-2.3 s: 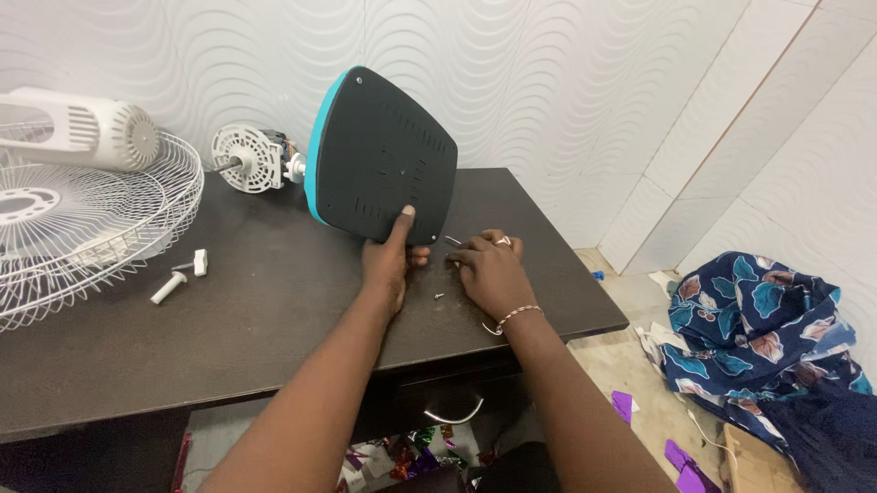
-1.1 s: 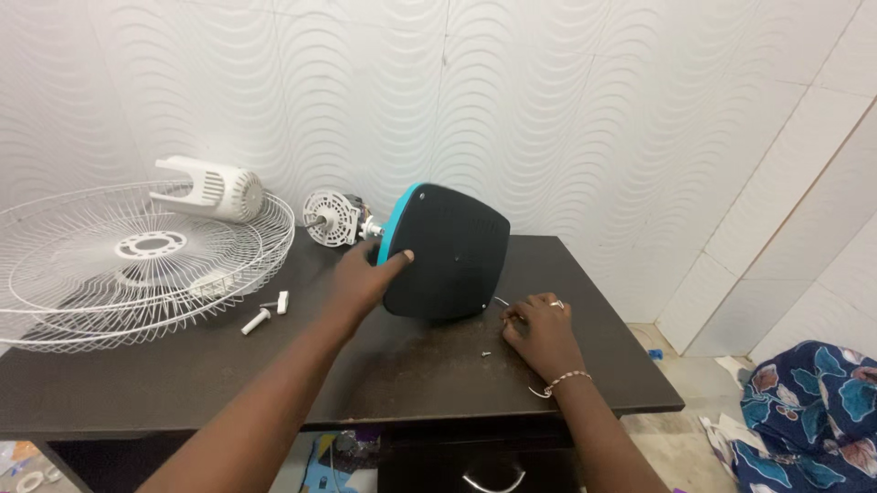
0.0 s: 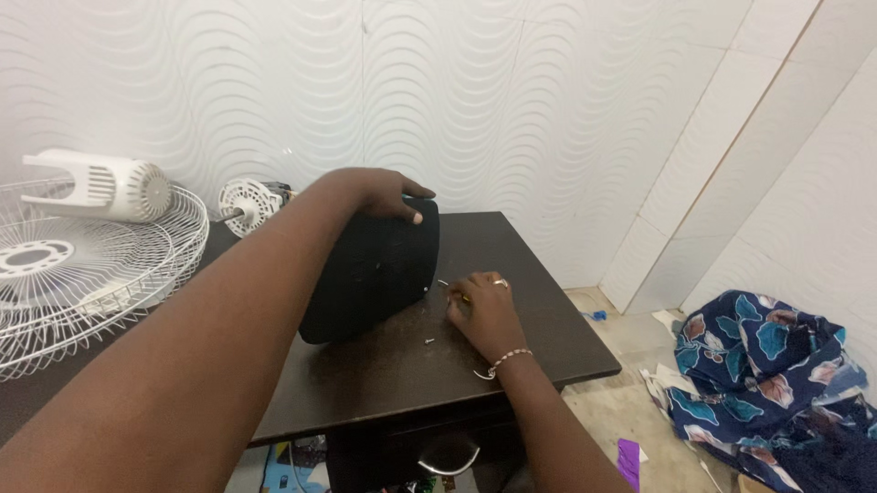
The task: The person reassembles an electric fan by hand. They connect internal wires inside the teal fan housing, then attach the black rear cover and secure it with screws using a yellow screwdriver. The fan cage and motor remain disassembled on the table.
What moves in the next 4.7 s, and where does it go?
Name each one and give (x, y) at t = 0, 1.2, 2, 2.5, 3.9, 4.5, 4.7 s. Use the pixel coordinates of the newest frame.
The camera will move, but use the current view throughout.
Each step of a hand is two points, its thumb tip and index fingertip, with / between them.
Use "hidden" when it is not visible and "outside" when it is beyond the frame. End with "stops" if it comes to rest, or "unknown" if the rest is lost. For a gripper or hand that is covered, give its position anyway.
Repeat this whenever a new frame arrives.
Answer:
yellow screwdriver: (462, 294) hidden hidden hidden (477, 242) (460, 240) (459, 239)
right hand: (453, 302)/(454, 295) (437, 207)/(435, 208) (432, 206)/(437, 206) (431, 205)/(435, 209) (478, 251)/(487, 252) (461, 246)/(467, 240) (458, 245)/(465, 236)

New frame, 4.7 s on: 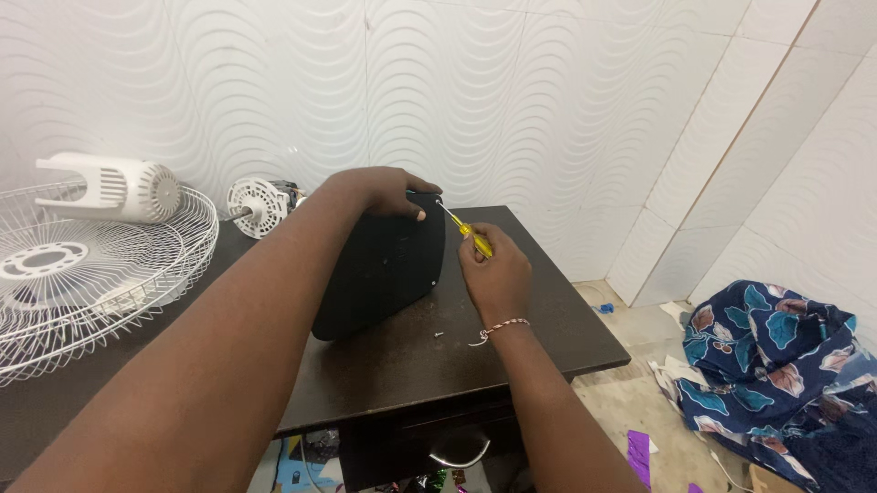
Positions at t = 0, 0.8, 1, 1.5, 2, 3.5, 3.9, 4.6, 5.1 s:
yellow screwdriver: (467, 231) (465, 218) (465, 217) (473, 214) (477, 209) (467, 213) (468, 211) (468, 209) (457, 214)
right hand: (467, 238)/(474, 229) (465, 223)/(471, 216) (465, 214)/(472, 222) (464, 209)/(479, 216) (461, 208)/(475, 212) (452, 209)/(465, 217) (464, 216)/(471, 207) (467, 216)/(480, 213) (460, 215)/(459, 238)

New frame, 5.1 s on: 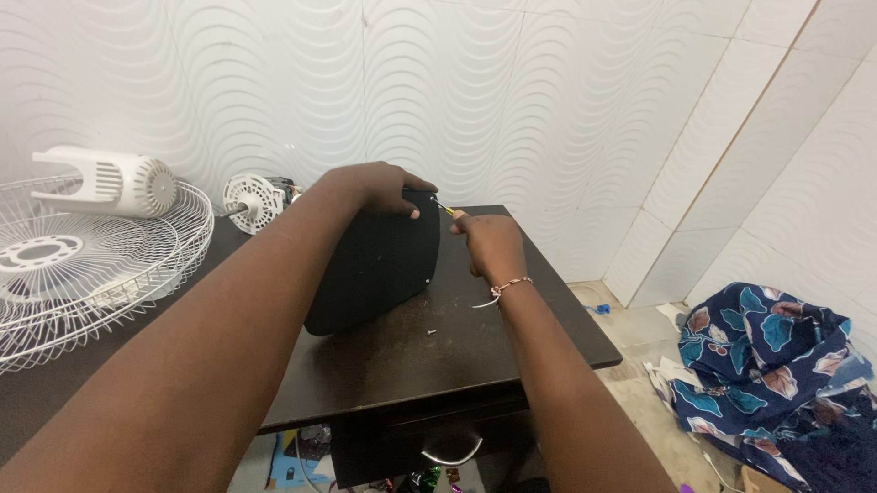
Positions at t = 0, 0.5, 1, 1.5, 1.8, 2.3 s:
yellow screwdriver: (454, 214) (453, 212) (452, 213) (485, 260) (468, 279) (466, 284)
left hand: (410, 220)/(431, 188) (413, 219)/(437, 190) (413, 220)/(435, 188) (416, 221)/(442, 189) (412, 225)/(423, 192) (348, 232)/(358, 205)
right hand: (456, 214)/(455, 237) (450, 216)/(457, 213) (451, 211)/(453, 220) (481, 267)/(495, 260) (471, 283)/(479, 275) (470, 286)/(480, 277)

